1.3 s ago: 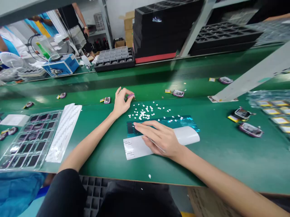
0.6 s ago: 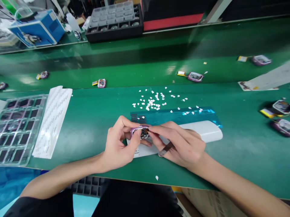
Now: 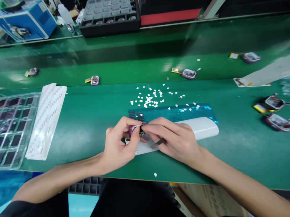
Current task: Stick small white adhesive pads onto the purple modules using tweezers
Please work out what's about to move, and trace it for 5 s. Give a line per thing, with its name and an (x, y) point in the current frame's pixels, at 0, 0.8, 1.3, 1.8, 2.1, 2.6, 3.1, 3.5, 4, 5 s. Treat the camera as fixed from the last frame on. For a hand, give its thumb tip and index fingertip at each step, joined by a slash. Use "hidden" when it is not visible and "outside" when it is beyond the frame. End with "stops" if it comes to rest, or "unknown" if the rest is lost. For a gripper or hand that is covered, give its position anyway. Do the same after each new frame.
purple module with yellow battery: (137, 130) (138, 134) (137, 131) (138, 130) (138, 130) (140, 131) (142, 134) (142, 134) (124, 140) (125, 132)
metal tweezers: (158, 143) (167, 148) (159, 142) (156, 139) (158, 142) (152, 146) (168, 131) (166, 129) (169, 136) (156, 120)
left hand: (140, 128)/(140, 126) (145, 130)/(148, 132) (143, 129)/(142, 118) (141, 129)/(139, 120) (143, 127)/(138, 123) (143, 130)/(138, 129) (146, 135)/(141, 133) (147, 133)/(141, 130) (128, 144)/(125, 142) (134, 136)/(124, 135)
right hand: (154, 128)/(142, 128) (158, 127)/(149, 128) (158, 124)/(147, 121) (160, 123)/(146, 121) (156, 125)/(146, 122) (153, 131)/(140, 121) (147, 128)/(143, 128) (145, 127)/(144, 131) (156, 130)/(146, 132) (144, 119)/(143, 126)

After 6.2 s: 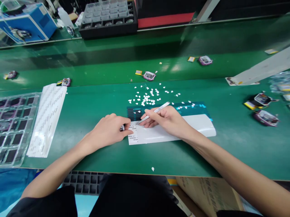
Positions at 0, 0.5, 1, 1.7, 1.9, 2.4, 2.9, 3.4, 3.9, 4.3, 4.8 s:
purple module with yellow battery: (123, 128) (127, 125) (141, 122) (140, 122) (140, 123) (132, 112) (138, 119) (140, 121) (139, 124) (131, 112) (127, 109)
metal tweezers: (153, 113) (169, 105) (172, 112) (171, 112) (170, 112) (167, 105) (157, 106) (158, 123) (166, 124) (181, 144) (162, 152)
left hand: (131, 131)/(125, 133) (140, 129)/(136, 128) (145, 131)/(145, 118) (145, 132)/(145, 118) (144, 132)/(145, 118) (133, 113)/(134, 109) (136, 118)/(140, 119) (136, 120)/(139, 119) (137, 122)/(141, 122) (132, 112)/(134, 114) (130, 105)/(127, 109)
right hand: (143, 110)/(141, 122) (159, 101)/(151, 111) (157, 110)/(148, 117) (156, 110)/(146, 120) (155, 111)/(145, 121) (153, 103)/(151, 112) (148, 105)/(147, 113) (150, 116)/(141, 116) (152, 111)/(146, 105) (155, 120)/(149, 113) (143, 135)/(139, 130)

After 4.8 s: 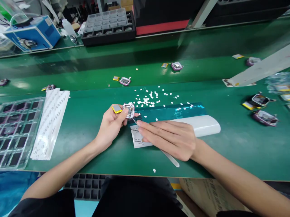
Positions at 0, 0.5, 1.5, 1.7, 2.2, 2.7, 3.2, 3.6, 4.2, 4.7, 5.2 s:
purple module with yellow battery: (128, 111) (130, 111) (131, 112) (125, 106) (96, 93) (70, 81) stops
purple module with yellow battery: (125, 81) (125, 81) (125, 81) (125, 81) (125, 81) (103, 82) (138, 124) (136, 123) (136, 123) (139, 127) (137, 126)
metal tweezers: (163, 153) (157, 153) (161, 142) (161, 141) (158, 133) (171, 138) (158, 138) (156, 141) (154, 139) (162, 141) (159, 134)
left hand: (131, 107)/(128, 111) (132, 109)/(124, 115) (135, 109)/(130, 110) (131, 106)/(125, 104) (96, 78)/(91, 72) (110, 80)/(113, 84) (143, 121)/(142, 118) (140, 122)/(143, 119) (140, 122)/(142, 120) (145, 123)/(146, 123) (143, 122)/(142, 120)
right hand: (144, 137)/(140, 131) (143, 138)/(139, 131) (146, 131)/(139, 127) (146, 129)/(140, 125) (147, 126)/(142, 120) (157, 123)/(146, 122) (152, 123)/(148, 124) (148, 124)/(144, 121) (147, 122)/(140, 121) (150, 122)/(144, 121) (150, 117)/(145, 112)

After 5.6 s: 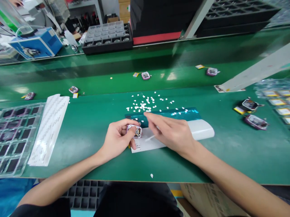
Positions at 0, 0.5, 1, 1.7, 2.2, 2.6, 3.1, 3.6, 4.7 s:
purple module with yellow battery: (135, 131) (135, 131) (134, 131) (136, 131) (137, 135) (133, 135) (129, 136) (128, 135) (142, 137)
metal tweezers: (151, 138) (150, 145) (150, 131) (144, 148) (161, 132) (174, 122) (154, 119) (149, 123) (163, 120)
left hand: (139, 127)/(140, 127) (139, 126)/(136, 124) (139, 127)/(136, 124) (139, 129)/(133, 129) (142, 136)/(135, 135) (139, 133)/(138, 134) (133, 136)/(133, 140) (132, 135)/(132, 139) (147, 143)/(145, 134)
right hand: (152, 120)/(142, 114) (148, 126)/(141, 121) (157, 119)/(143, 116) (150, 130)/(139, 126) (142, 131)/(142, 131) (162, 113)/(148, 120) (140, 124)/(146, 131) (137, 125)/(141, 135) (149, 121)/(148, 134)

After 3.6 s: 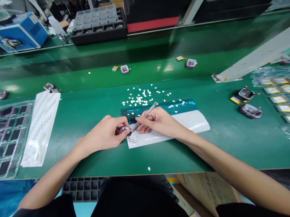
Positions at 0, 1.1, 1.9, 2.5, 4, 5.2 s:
purple module with yellow battery: (124, 130) (138, 132) (137, 131) (138, 132) (131, 120) (117, 107)
metal tweezers: (145, 117) (159, 113) (157, 111) (159, 113) (149, 111) (162, 140)
left hand: (128, 131)/(128, 134) (143, 138)/(141, 129) (144, 137)/(144, 129) (142, 137)/(143, 130) (130, 119)/(134, 120) (121, 108)/(114, 111)
right hand: (132, 120)/(137, 129) (144, 115)/(144, 129) (145, 113)/(142, 124) (143, 115)/(141, 125) (139, 110)/(138, 120) (138, 123)/(130, 121)

